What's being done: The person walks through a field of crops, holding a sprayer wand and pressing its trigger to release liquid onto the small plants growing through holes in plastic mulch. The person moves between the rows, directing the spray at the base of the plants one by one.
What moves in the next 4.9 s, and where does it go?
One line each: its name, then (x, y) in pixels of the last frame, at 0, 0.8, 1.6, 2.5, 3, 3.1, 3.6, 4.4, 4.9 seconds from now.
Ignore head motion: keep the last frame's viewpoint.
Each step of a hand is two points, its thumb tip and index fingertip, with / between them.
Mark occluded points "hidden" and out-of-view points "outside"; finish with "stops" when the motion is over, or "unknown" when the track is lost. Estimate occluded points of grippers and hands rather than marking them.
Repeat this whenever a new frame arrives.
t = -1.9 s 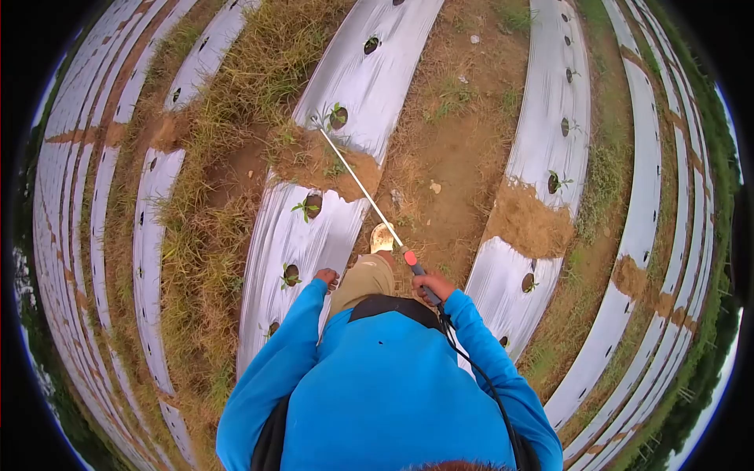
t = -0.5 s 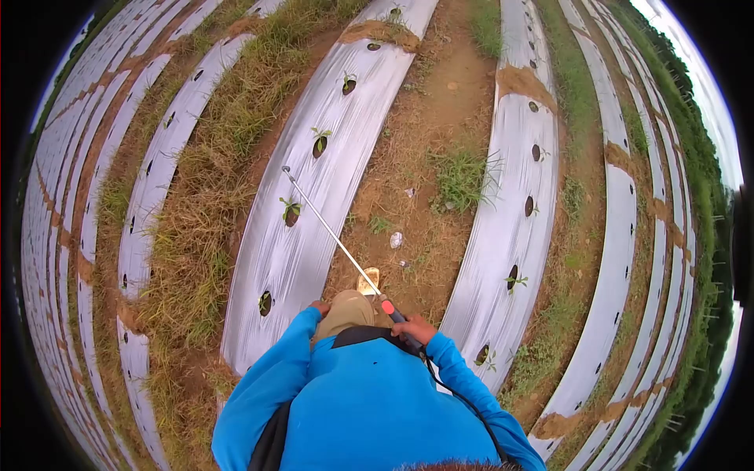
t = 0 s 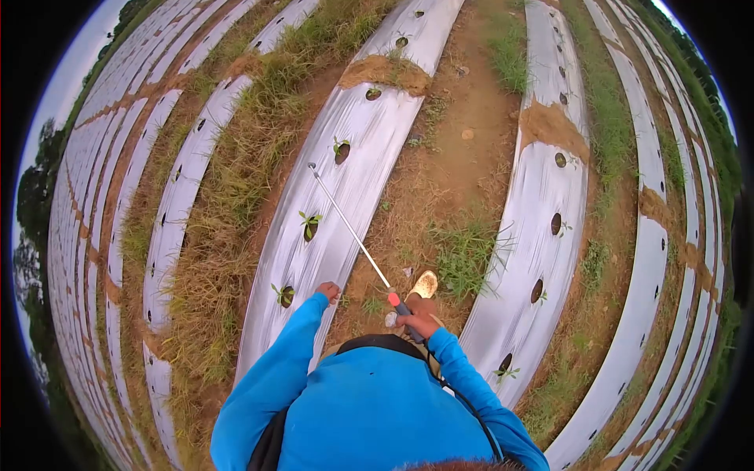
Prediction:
sprayer wand with grey and red handle: (368, 256) (453, 57) outside outside outside outside outside outside outside
left hand: (338, 289)/(340, 292) (411, 140)/(409, 147) (447, 45)/(446, 50) outside outside outside outside outside outside
right hand: (398, 326)/(402, 325) (489, 82)/(489, 91) (505, 6)/(506, 13) outside outside outside outside outside outside

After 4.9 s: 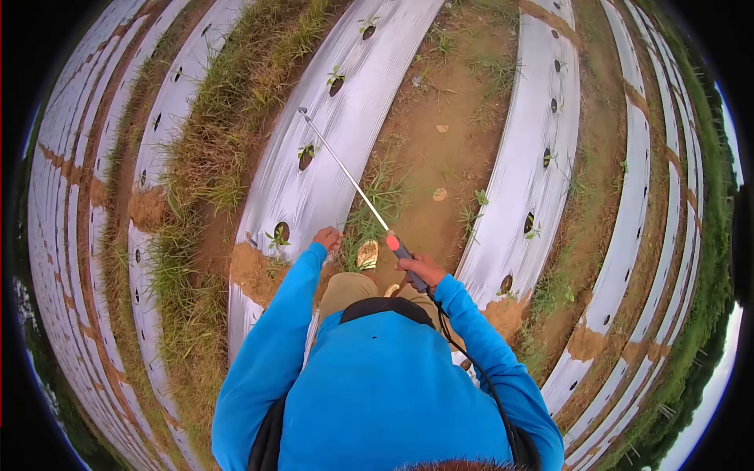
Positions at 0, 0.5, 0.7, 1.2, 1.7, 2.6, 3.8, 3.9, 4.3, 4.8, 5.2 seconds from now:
sprayer wand with grey and red handle: (364, 198) (445, 56) (467, 17) outside outside outside outside hidden outside hidden hidden
left hand: (338, 232)/(341, 238) (377, 150)/(377, 157) (399, 122)/(393, 127) (449, 27)/(448, 32) outside outside outside outside outside outside outside
right hand: (400, 264)/(402, 268) (478, 94)/(475, 105) (502, 50)/(500, 61) outside outside outside outside unknown

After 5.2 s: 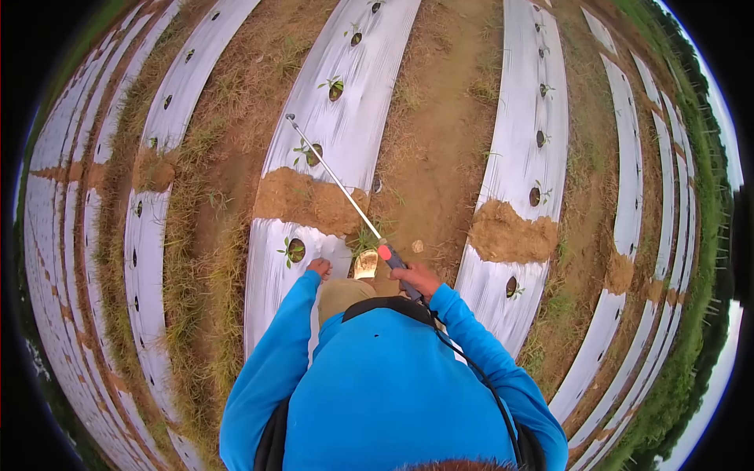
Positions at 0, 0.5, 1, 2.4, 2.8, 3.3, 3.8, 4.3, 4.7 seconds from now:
sprayer wand with grey and red handle: (355, 205) (424, 77) outside outside outside outside outside outside outside
left hand: (330, 263)/(331, 267) (373, 163)/(374, 171) (402, 80)/(403, 86) outside outside outside outside outside outside
right hand: (393, 274)/(396, 276) (461, 123)/(461, 131) (475, 21)/(474, 29) outside outside outside outside outside outside

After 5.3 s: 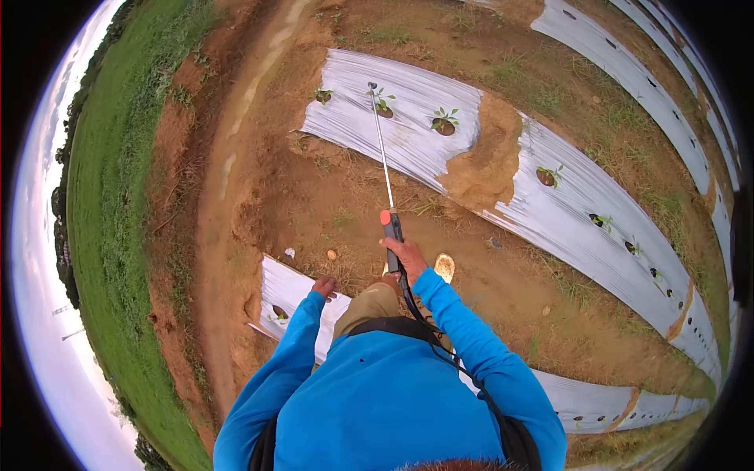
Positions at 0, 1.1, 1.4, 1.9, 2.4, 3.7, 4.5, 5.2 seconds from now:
sprayer wand with grey and red handle: (386, 178) (562, 281) (596, 320) (642, 330) (665, 350) (691, 365) (693, 380) (697, 385)
left hand: (334, 279)/(338, 284) (436, 246)/(431, 250) (486, 260)/(480, 263) (569, 277)/(564, 277) (635, 295)/(632, 295) (679, 340)/(676, 340) (678, 358)/(676, 358) (688, 371)/(687, 370)
right hand: (387, 240)/(392, 251) (528, 338)/(522, 341) (563, 360)/(556, 363) (616, 365)/(611, 368) (647, 374)/(643, 375) (681, 384)/(678, 384) (685, 394)/(682, 393) (691, 398)/(688, 398)

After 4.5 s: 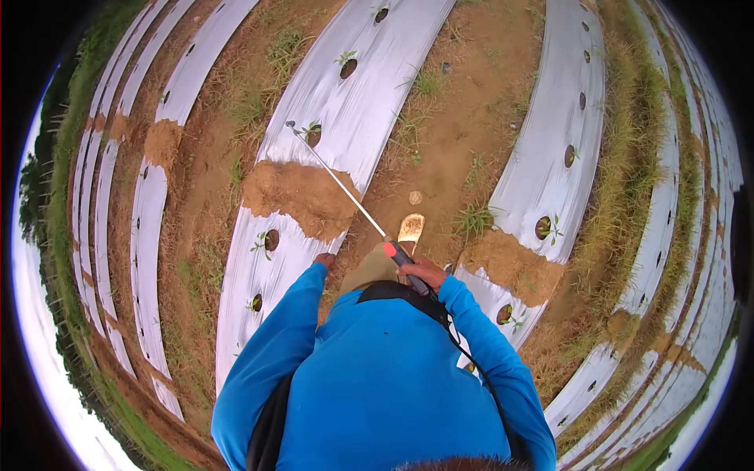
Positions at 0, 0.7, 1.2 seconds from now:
sprayer wand with grey and red handle: (359, 207) (465, 17) outside
left hand: (337, 258)/(339, 261) (420, 92)/(418, 101) (442, 9)/(442, 14)
right hand: (402, 272)/(405, 274) (511, 49)/(511, 63) outside

